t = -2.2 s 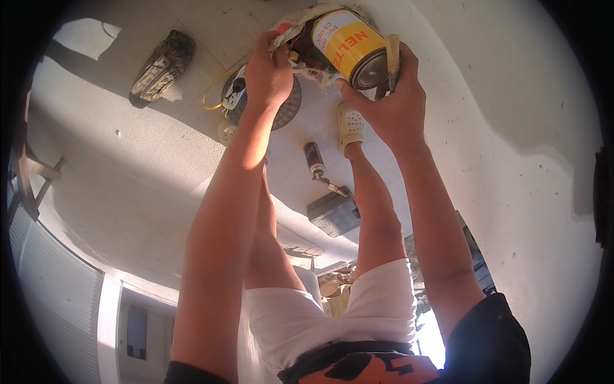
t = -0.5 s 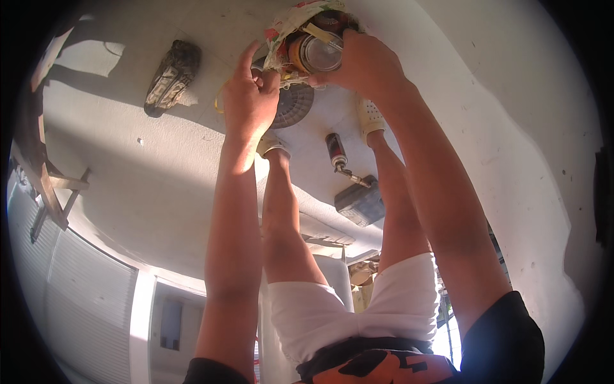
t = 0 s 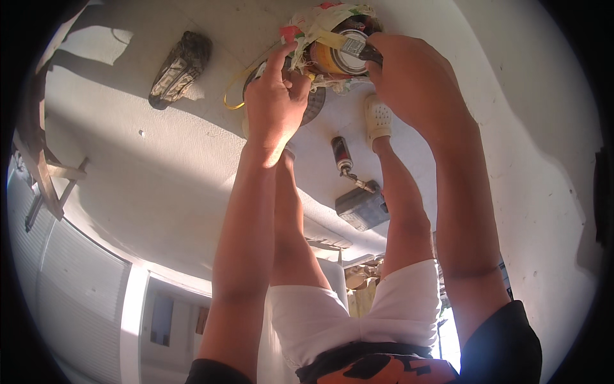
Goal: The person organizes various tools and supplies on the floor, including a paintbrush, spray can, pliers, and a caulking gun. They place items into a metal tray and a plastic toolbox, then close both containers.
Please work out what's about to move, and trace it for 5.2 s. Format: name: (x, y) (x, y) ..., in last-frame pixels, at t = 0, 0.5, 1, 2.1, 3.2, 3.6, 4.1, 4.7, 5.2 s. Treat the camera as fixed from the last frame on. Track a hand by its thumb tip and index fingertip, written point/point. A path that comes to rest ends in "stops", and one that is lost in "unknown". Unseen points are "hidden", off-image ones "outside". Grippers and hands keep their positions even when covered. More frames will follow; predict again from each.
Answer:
yellow and white PVC cement can: (341, 53) (353, 50) (422, 140) (420, 121) (424, 116) (377, 66) (373, 54) (349, 49) (358, 51)
small black-handled paintbrush: (355, 47) (365, 36) (451, 150) (455, 137) (468, 126) (412, 59) (402, 55) (359, 30) (366, 115)
white and red printed sack: (321, 34) (321, 33) (346, 42) (341, 45) (341, 45) (341, 45) (331, 28) (337, 34) (345, 49)
white plastic bag with black lettering: hidden hidden hidden hidden (192, 76) (260, 153) (335, 112) (326, 134) (289, 105)
green pipe cutter: hidden hidden (371, 67) (371, 67) (374, 112) (320, 105) stops
left hand: (298, 79)/(291, 49) (301, 85)/(298, 53) (341, 72)/(343, 60) (339, 66)/(338, 55) (115, 83)/(130, 93) (242, 117)/(237, 135) (335, 60)/(318, 72) (336, 82)/(330, 88) (289, 103)/(278, 102)
right hand: (377, 68)/(380, 54) (337, 75)/(379, 42) (406, 164)/(449, 140) (399, 148)/(453, 127) (402, 142)/(458, 112) (366, 83)/(411, 59) (360, 79)/(409, 50) (334, 71)/(372, 37) (382, 137)/(378, 120)

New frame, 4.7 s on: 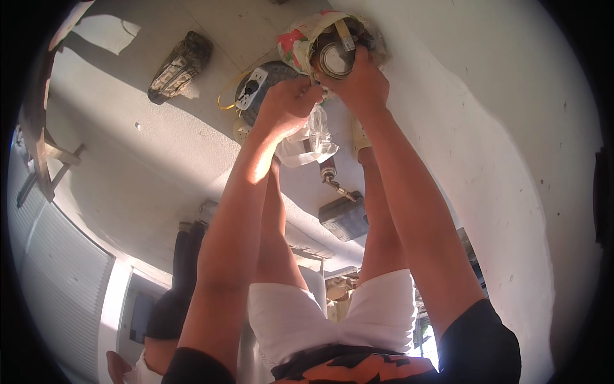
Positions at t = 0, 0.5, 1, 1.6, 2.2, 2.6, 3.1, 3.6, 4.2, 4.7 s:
small black-handled paintbrush: (348, 41) (346, 120) (289, 118) (281, 149) hidden hidden hidden hidden hidden hidden
white and red printed sack: (324, 43) (332, 58) (332, 58) (332, 58) (332, 58) (332, 58) (339, 39) (324, 45) (324, 44) (331, 46)
white plastic bag with black lettering: (307, 137) (270, 110) (258, 113) (253, 141) (268, 147) (274, 137) (295, 109) (306, 120) (316, 124) (319, 113)
green pipe cutter: (299, 107) (299, 107) (299, 107) (299, 107) (322, 93) (359, 134) (349, 69) (389, 57) (346, 49) (330, 41)
left hand: (320, 88)/(315, 95) (276, 107)/(266, 106) (275, 112)/(274, 108) (267, 149)/(265, 152) (251, 168)/(258, 159) (275, 114)/(272, 121) (301, 65)/(298, 60) (317, 78)/(311, 52) (322, 81)/(326, 70) (309, 64)/(305, 58)
right hand: (321, 79)/(360, 48) (359, 142)/(357, 126) (309, 127)/(304, 117) (287, 150)/(282, 142) (309, 116)/(327, 110) (370, 156)/(373, 157) (357, 91)/(356, 101) (402, 76)/(413, 92) (359, 62)/(370, 60) (328, 54)/(348, 43)

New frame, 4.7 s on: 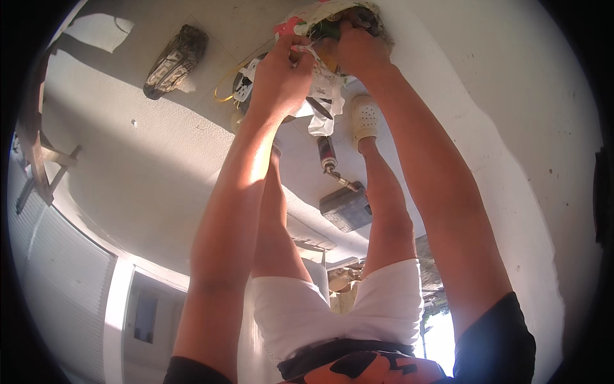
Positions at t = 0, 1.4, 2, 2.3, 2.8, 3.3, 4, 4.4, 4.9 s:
white and red printed sack: (331, 34) (329, 35) (339, 42) (334, 42) (332, 45) (329, 49) (309, 32) (298, 23) (324, 32)
white plastic bag with black lettering: (321, 100) (363, 73) (373, 39) (367, 26) (358, 23) (346, 21) stops
black and red butane canister: (326, 152) (326, 152) (326, 152) (326, 152) (326, 152) (344, 158) (314, 37) (295, 35) (324, 53)
metal gas torch head: (342, 180) (342, 180) (342, 180) (342, 180) (342, 180) (380, 194) (340, 54) (317, 56) (345, 78)
left hand: (309, 52)/(304, 46) (289, 51)/(278, 59) (327, 72)/(330, 78) (331, 91)/(333, 97) (322, 62)/(332, 70) (289, 60)/(302, 74) (299, 52)/(306, 66) (284, 48)/(296, 57) (329, 36)/(334, 56)
right hand: (327, 43)/(347, 32) (375, 102)/(376, 67) (364, 45)/(370, 45) (353, 37)/(366, 44) (323, 179)/(343, 155) (362, 191)/(378, 157) (318, 65)/(325, 24) (309, 65)/(300, 21) (320, 100)/(342, 67)

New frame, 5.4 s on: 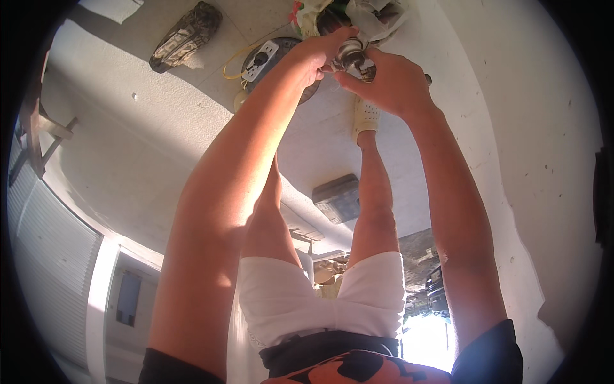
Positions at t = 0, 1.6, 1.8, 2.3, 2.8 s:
white and red printed sack: (343, 19) (328, 19) (330, 14) (339, 5) (352, 20)
metal gas torch head: (362, 66) (371, 18) (359, 9) (360, 11) (366, 15)
left hand: (357, 32)/(348, 52) (326, 38)/(328, 43) (324, 32)/(328, 38) (338, 28)/(337, 35) (194, 155)/(208, 150)
right hand: (342, 80)/(364, 70) (366, 9)/(368, 0) (358, 12)/(359, 3) (366, 12)/(363, 6) (409, 117)/(410, 117)

